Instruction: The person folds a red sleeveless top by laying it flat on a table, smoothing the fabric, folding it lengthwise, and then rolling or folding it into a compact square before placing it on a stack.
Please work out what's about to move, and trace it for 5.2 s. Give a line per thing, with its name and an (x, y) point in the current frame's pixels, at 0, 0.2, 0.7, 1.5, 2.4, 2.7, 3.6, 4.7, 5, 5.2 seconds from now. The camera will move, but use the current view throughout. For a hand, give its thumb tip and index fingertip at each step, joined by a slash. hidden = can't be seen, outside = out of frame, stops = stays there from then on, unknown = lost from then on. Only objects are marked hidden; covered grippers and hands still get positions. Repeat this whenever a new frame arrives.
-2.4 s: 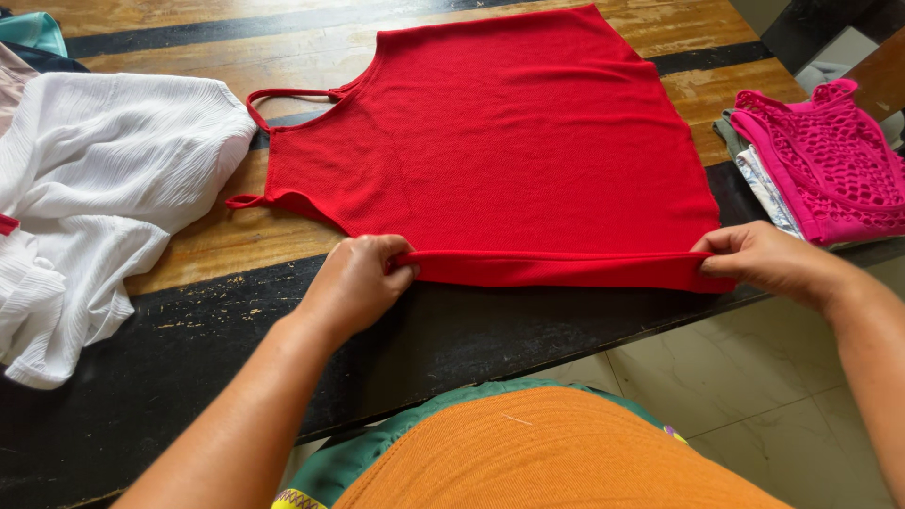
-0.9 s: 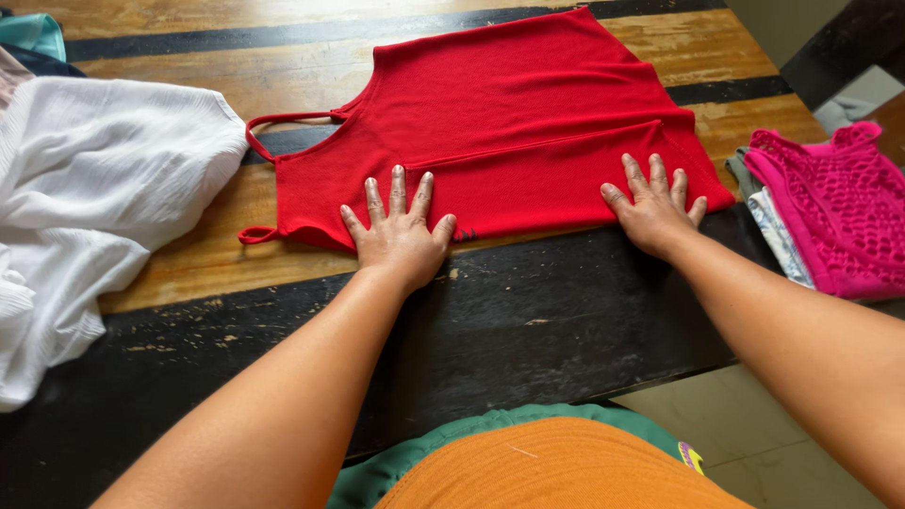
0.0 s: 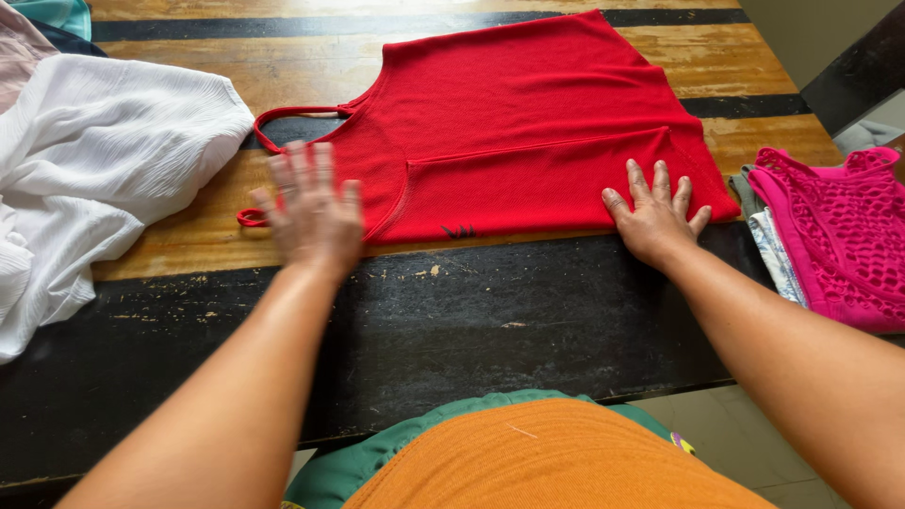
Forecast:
red sleeveless top: (502, 141) (500, 142) (499, 139) (493, 146) (495, 137) (497, 137) (496, 163) (496, 158) (494, 164) (496, 166)
left hand: (351, 182)/(317, 143) (434, 211)/(418, 163) (432, 218)/(413, 171) (425, 173)/(409, 159) (480, 196)/(459, 149) (483, 198)/(460, 153) (411, 76)/(411, 43) (404, 126)/(411, 115) (416, 176)/(422, 164) (414, 188)/(418, 176)
right hand: (602, 195)/(634, 161) (601, 195)/(632, 161) (599, 195)/(628, 160) (640, 147)/(639, 131) (597, 162)/(613, 134) (594, 166)/(616, 134) (566, 69)/(562, 48) (643, 86)/(638, 74) (653, 157)/(656, 141) (654, 179)/(657, 161)

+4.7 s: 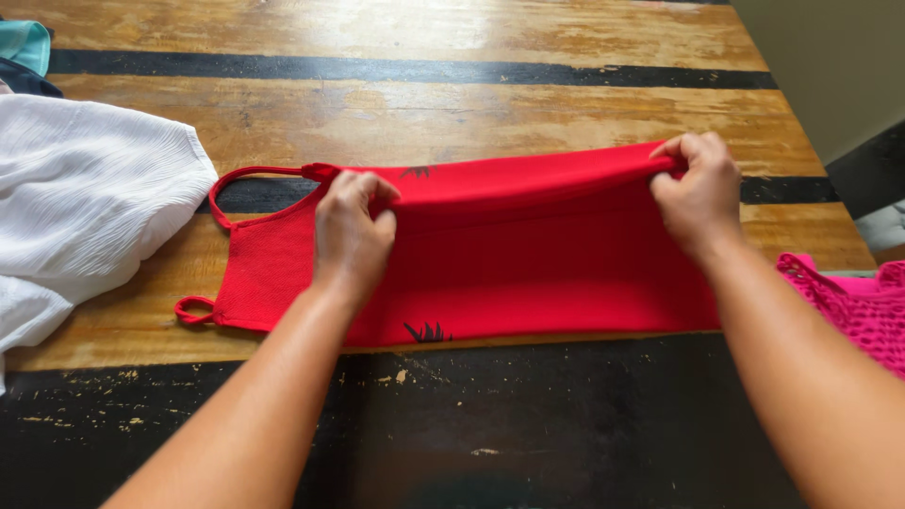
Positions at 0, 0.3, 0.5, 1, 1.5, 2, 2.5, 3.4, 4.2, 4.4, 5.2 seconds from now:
red sleeveless top: (488, 247) (485, 261) (486, 264) (482, 267) (479, 262) (501, 245) (483, 268) (478, 262) (474, 278) (467, 278) (475, 280)
left hand: (382, 211)/(391, 199) (390, 273)/(398, 261) (387, 287)/(392, 275) (381, 299)/(380, 287) (380, 276)/(377, 264) (373, 179)/(372, 172) (377, 290)/(374, 280) (426, 286)/(424, 245) (472, 323)/(455, 263) (391, 270)/(360, 232) (341, 246)/(277, 220)
right hand: (665, 174)/(660, 160) (672, 262)/(677, 245) (672, 288)/(676, 271) (663, 308)/(674, 294) (671, 283)/(668, 260) (727, 135)/(723, 129) (681, 297)/(680, 288) (718, 308)/(686, 289) (646, 295)/(664, 286) (697, 245)/(709, 241) (683, 212)/(673, 214)

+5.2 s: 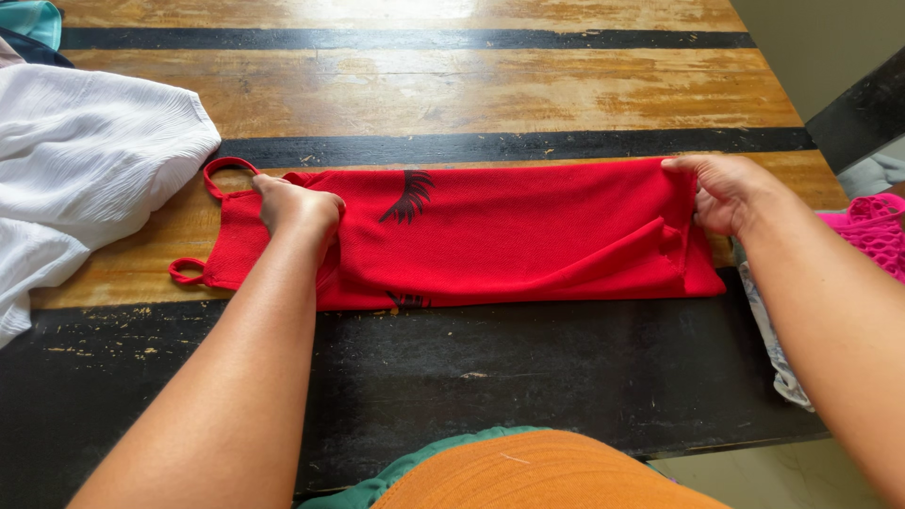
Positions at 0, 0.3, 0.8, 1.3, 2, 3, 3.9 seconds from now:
left hand: (335, 205)/(274, 182) (347, 206)/(299, 175) (334, 172)/(326, 153) (328, 175)/(310, 152) (432, 240)/(409, 192) (399, 212)/(369, 172) unknown
right hand: (663, 165)/(655, 169) (650, 173)/(649, 172) (669, 153)/(659, 164) (670, 158)/(669, 164) (571, 231)/(574, 199) (639, 191)/(645, 169) (647, 261)/(667, 269)

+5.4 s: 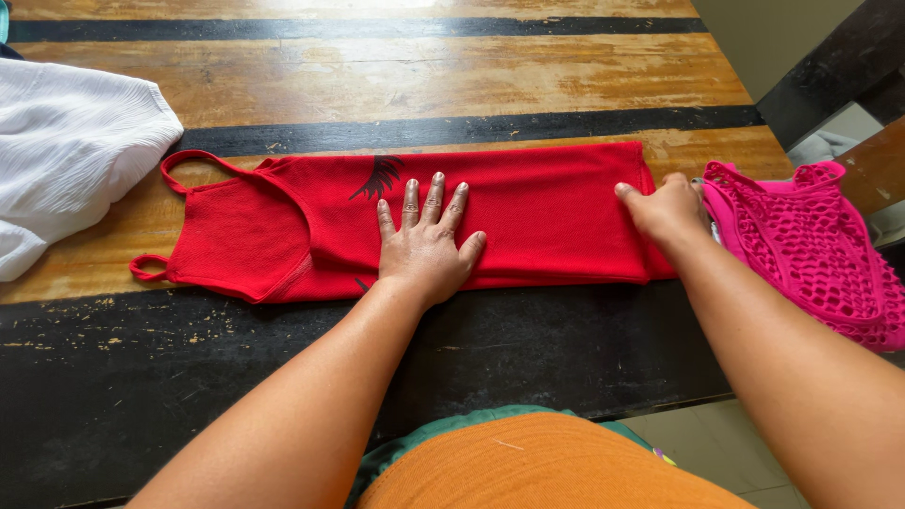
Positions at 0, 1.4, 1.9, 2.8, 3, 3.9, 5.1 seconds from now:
red sleeveless top: (424, 219) (366, 227) (373, 224) (390, 215) (390, 217) (392, 219) (404, 219)
left hand: (486, 236)/(462, 182) (305, 196)/(368, 221) (368, 226)/(366, 214) (319, 210)/(300, 225) (329, 213)/(308, 228) (314, 214)/(318, 241) (333, 180)/(329, 176)
right hand: (620, 189)/(672, 181) (368, 222)/(392, 154) (460, 225)/(451, 193) (462, 216)/(481, 215) (455, 202)/(471, 222) (472, 218)/(453, 232) (475, 186)/(469, 186)

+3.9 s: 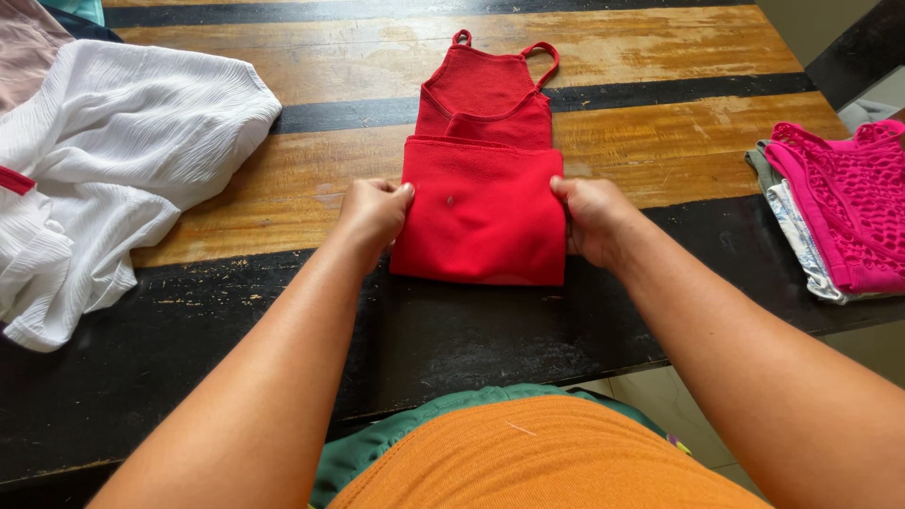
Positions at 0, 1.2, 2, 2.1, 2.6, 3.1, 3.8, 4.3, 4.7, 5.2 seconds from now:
red sleeveless top: (482, 181) (484, 184) (485, 185) (484, 185) (481, 186) (483, 185) (488, 202) (512, 173) (505, 187) (501, 184)
left hand: (415, 176)/(415, 202) (425, 148)/(418, 146) (473, 208)/(461, 157) (472, 209)/(462, 160) (476, 237)/(462, 184) (457, 197)/(454, 188) (455, 204)/(471, 194) (389, 118)/(460, 181) (448, 193)/(439, 202) (440, 177)/(422, 193)
right hand: (555, 179)/(534, 193) (549, 153)/(542, 154) (499, 207)/(508, 164) (501, 207)/(510, 167) (487, 237)/(494, 198) (487, 284)/(455, 245) (511, 264)/(461, 252) (556, 125)/(526, 111) (530, 138)/(515, 124) (574, 117)/(579, 130)

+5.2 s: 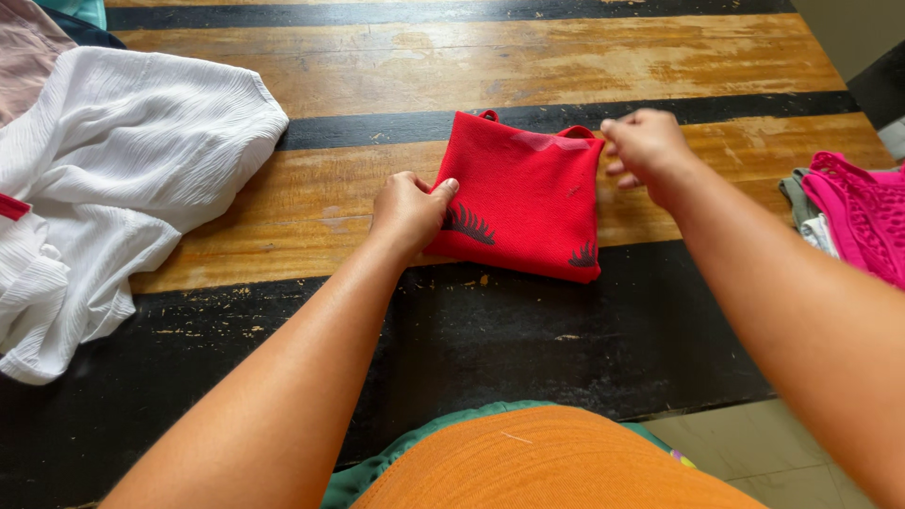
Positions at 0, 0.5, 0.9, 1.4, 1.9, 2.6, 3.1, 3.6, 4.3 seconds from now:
red sleeveless top: (520, 197) (518, 191) (518, 189) (511, 193) (505, 191) (512, 190) (511, 189) (538, 176) (569, 123)
left hand: (456, 186)/(435, 201) (443, 192)/(433, 211) (448, 187)/(441, 142) (496, 195)/(473, 137) (435, 129)/(388, 87) (450, 225)/(430, 236) (456, 214)/(460, 233) (461, 194)/(515, 198) (511, 125)/(509, 96)
right hand: (603, 125)/(607, 138) (594, 185)/(588, 209) (585, 188)/(595, 155) (529, 179)/(559, 135) (522, 172)/(559, 126) (446, 264)/(466, 190) (501, 161)/(496, 149) (575, 142)/(548, 136) (663, 130)/(624, 126)

